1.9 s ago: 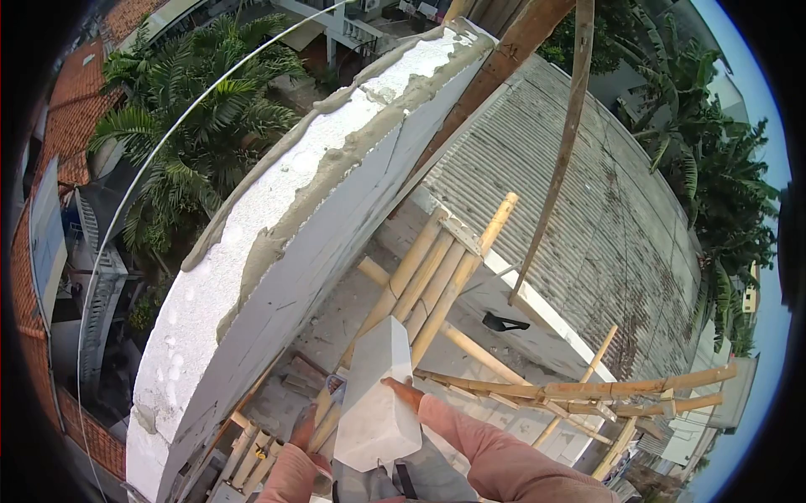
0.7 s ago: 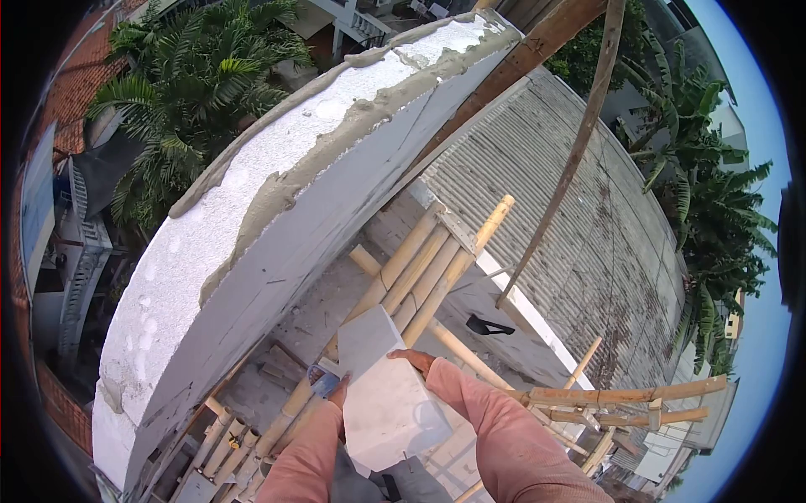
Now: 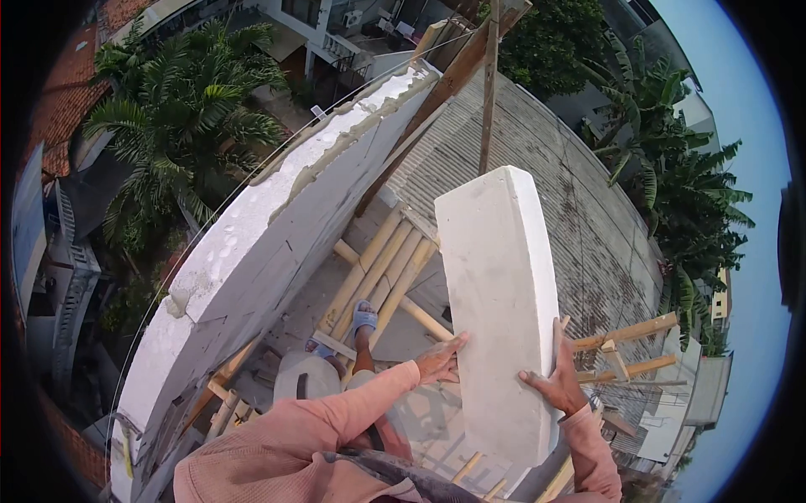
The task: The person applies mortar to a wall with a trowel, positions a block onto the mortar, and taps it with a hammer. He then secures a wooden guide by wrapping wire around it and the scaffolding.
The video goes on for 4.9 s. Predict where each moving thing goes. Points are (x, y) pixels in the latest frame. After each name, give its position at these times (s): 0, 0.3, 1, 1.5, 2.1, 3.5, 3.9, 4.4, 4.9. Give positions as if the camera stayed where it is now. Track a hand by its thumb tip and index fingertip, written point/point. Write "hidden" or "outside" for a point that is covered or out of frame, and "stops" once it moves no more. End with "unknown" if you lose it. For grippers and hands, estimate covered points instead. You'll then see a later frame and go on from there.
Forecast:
white concrete block: (501, 314) (544, 281) outside (231, 40) (164, 115) (340, 76) (362, 73) (362, 81) (356, 90)
left hand: (466, 336)/(475, 344) (511, 386)/(510, 365) (383, 152)/(423, 76) (225, 194)/(212, 148) (201, 204)/(208, 171) (336, 145)/(332, 136) (356, 133)/(363, 126) (358, 133)/(363, 129) (363, 127)/(368, 126)
right hand: (517, 376)/(559, 321) (568, 447)/(634, 377) (648, 187)/outside (515, 8)/outside (295, 58)/(135, 45) (385, 60)/(323, 37) (405, 64)/(349, 42) (407, 71)/(357, 49) (411, 73)/(364, 54)

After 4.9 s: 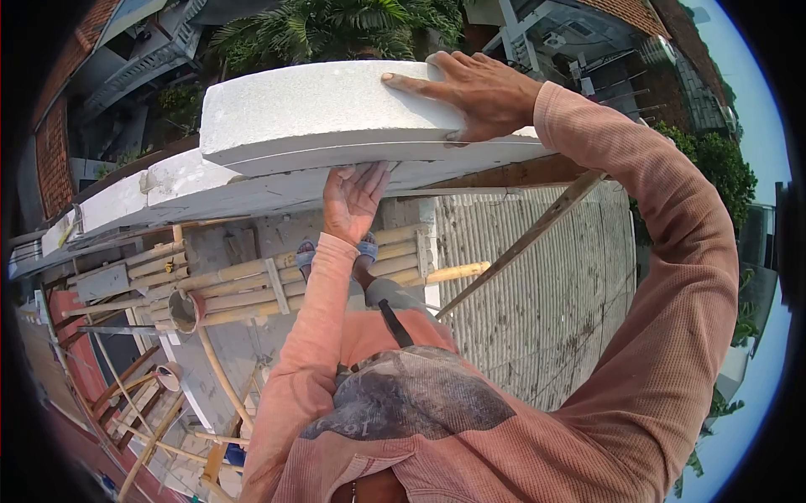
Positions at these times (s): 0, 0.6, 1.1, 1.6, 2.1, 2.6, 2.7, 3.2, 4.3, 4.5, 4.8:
white concrete block: (368, 119) (350, 118) (353, 114) (347, 116) (379, 122) (394, 117) (399, 116) (407, 124) (411, 126) stops
left hand: (347, 165)/(371, 162) (348, 166)/(375, 165) (235, 191)/(216, 175) (257, 187)/(247, 127) (259, 180)/(258, 152) (256, 179)/(254, 160) (255, 180)/(252, 160) (249, 183)/(241, 163) (242, 189)/(234, 167) stops
right hand: (449, 141)/(390, 86) (462, 141)/(395, 85) (444, 137)/(432, 62) (472, 136)/(420, 60) (481, 166)/(506, 138) (636, 186)/(630, 181) (625, 169)/(618, 164) (613, 166)/(607, 158) (615, 176)/(607, 163) stops

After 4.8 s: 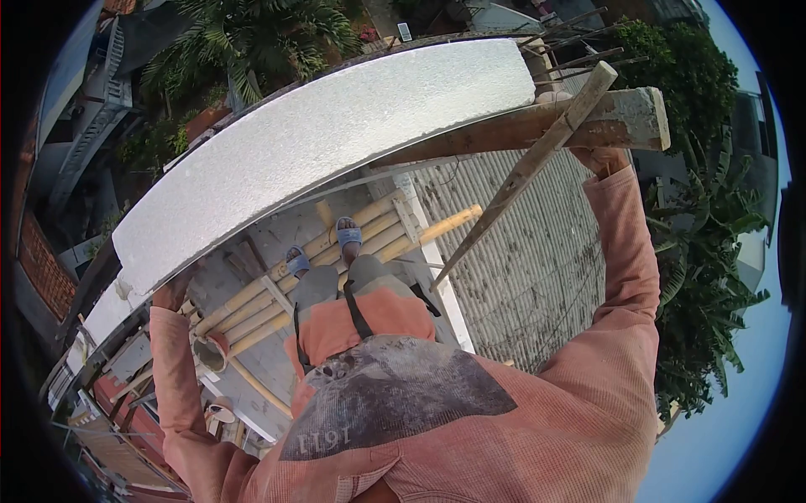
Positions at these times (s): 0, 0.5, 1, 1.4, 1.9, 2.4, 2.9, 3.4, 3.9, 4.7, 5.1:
white concrete block: (321, 136) (304, 144) (284, 152) (263, 160) (258, 172) (258, 172) (258, 172) (258, 172) (258, 172) (258, 172) (278, 170)
yellow-handled claw hammer: (85, 351) (85, 351) (85, 351) (85, 351) (85, 351) (85, 351) (85, 351) (84, 351) (89, 383) (272, 390) (446, 324)
left hand: (196, 262)/(182, 244) (204, 261)/(182, 238) (201, 241)/(173, 213) (204, 250)/(170, 210) (246, 344)/(234, 337) (300, 374)/(303, 369) (156, 387)/(155, 381) (91, 328)/(85, 332) (90, 393)/(88, 385) (160, 355)/(113, 306) (200, 273)/(173, 242)
right hand: (575, 121)/(565, 105) (594, 142)/(590, 132) (409, 238)/(410, 225) (362, 238)/(359, 218) (274, 329)/(268, 306) (253, 340)/(261, 326) (215, 359)/(211, 344) (190, 393)/(187, 381) (165, 407)/(161, 387) (264, 386)/(278, 378) (434, 335)/(442, 339)

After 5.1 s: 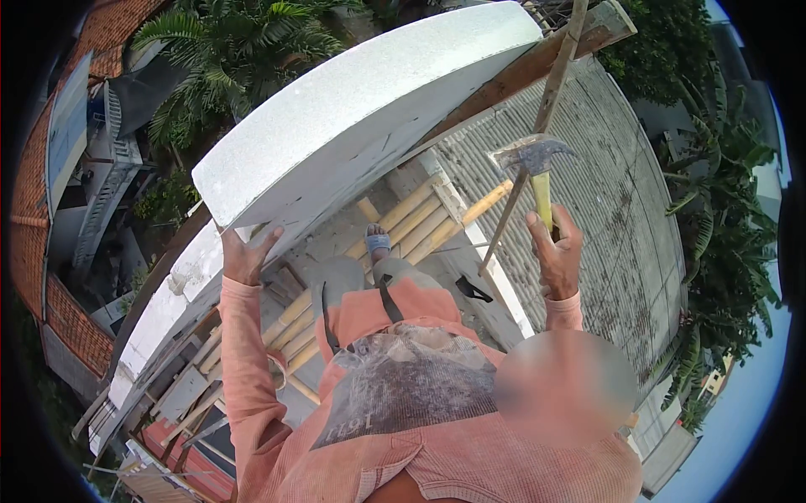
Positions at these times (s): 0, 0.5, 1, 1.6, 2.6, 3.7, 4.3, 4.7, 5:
white concrete block: (359, 113) (367, 105) (365, 111) (348, 120) (346, 122) (355, 124) (355, 116) (358, 119) (345, 124)
yellow-handled claw hammer: (540, 189) (733, 76) (556, 14) (425, 72) (431, 172) (614, 93) (510, 48) (512, 153) (454, 134)
left hand: (277, 230)/(246, 204) (272, 224)/(254, 193) (273, 222)/(256, 191) (266, 210)/(258, 179) (242, 204)/(255, 194) (282, 224)/(254, 180) (280, 215)/(254, 182) (281, 218)/(262, 189) (269, 216)/(261, 197)
right hand: (529, 217)/(534, 226) (709, 103)/(708, 85) (545, 69)/(548, 61) (468, 109)/(480, 96) (430, 155)/(419, 164) (633, 87)/(604, 84) (529, 66)/(542, 73) (525, 144)/(503, 153) (468, 126)/(458, 133)

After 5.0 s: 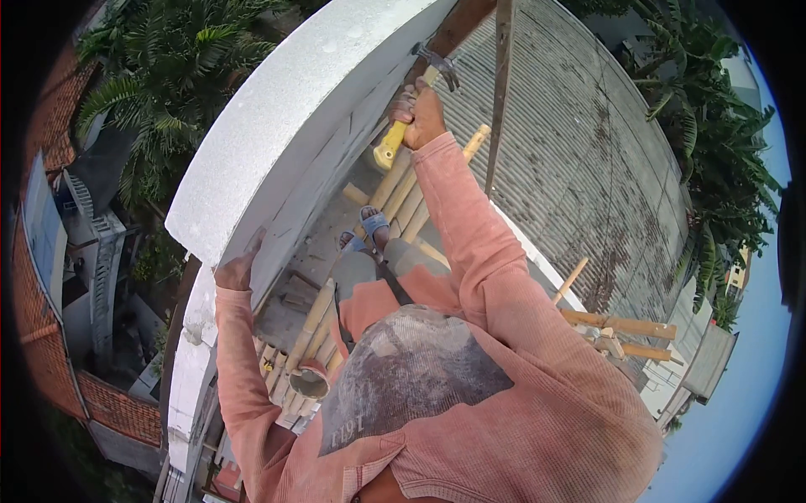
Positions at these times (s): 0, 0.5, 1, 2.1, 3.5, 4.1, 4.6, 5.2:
white concrete block: (302, 119) (309, 106) (311, 104) (262, 136) (283, 116) (280, 118) (284, 123) (295, 131)
yellow-handled claw hammer: (416, 94) (444, 106) outside outside (206, 29) (198, 134) (198, 102) (302, 84)
left hand: (257, 237)/(243, 221) (232, 235)/(235, 216) (267, 237)/(242, 212) (264, 258)/(194, 220) (273, 238)/(213, 208) (277, 243)/(211, 210) stops
right hand: (428, 83)/(419, 92) (447, 96)/(431, 110) outside/(514, 5) (455, 14)/(478, 22) (164, 80)/(181, 75) (202, 114)/(211, 109) (236, 56)/(221, 61) (313, 136)/(317, 111)

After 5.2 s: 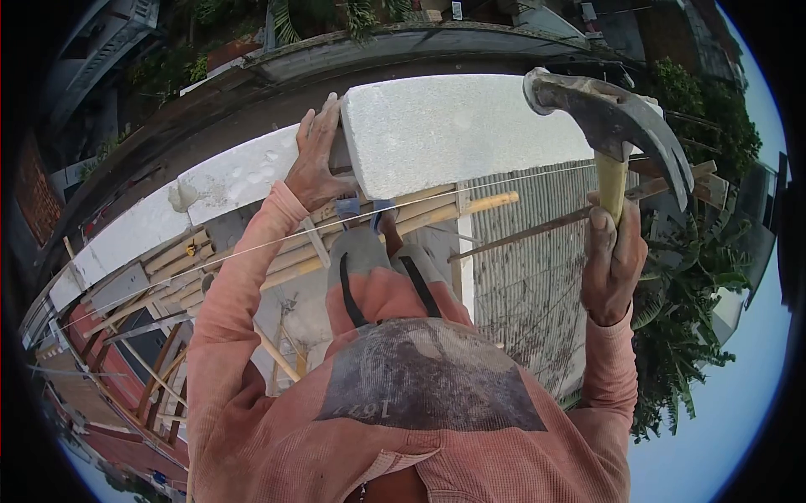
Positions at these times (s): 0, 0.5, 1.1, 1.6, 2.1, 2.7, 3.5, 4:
white concrete block: (491, 128) (483, 133) (484, 115) (494, 116) (494, 113) (489, 116) (491, 103) (508, 98)
yellow-handled claw hammer: (611, 176) (575, 183) (565, 189) (710, 192) (680, 182) (638, 186) (621, 182) (623, 190)
left hand: (364, 187)/(341, 101) (367, 189)/(344, 105) (368, 184)/(343, 101) (420, 212)/(356, 70) (418, 200)/(372, 70) (412, 197)/(376, 76) (388, 198)/(344, 80) (385, 201)/(336, 88)
right hand: (585, 213)/(591, 193) (575, 224)/(585, 204) (566, 230)/(574, 220) (692, 221)/(686, 218) (675, 214)/(665, 214) (632, 218)/(632, 213) (610, 217)/(615, 209) (617, 216)/(614, 218)

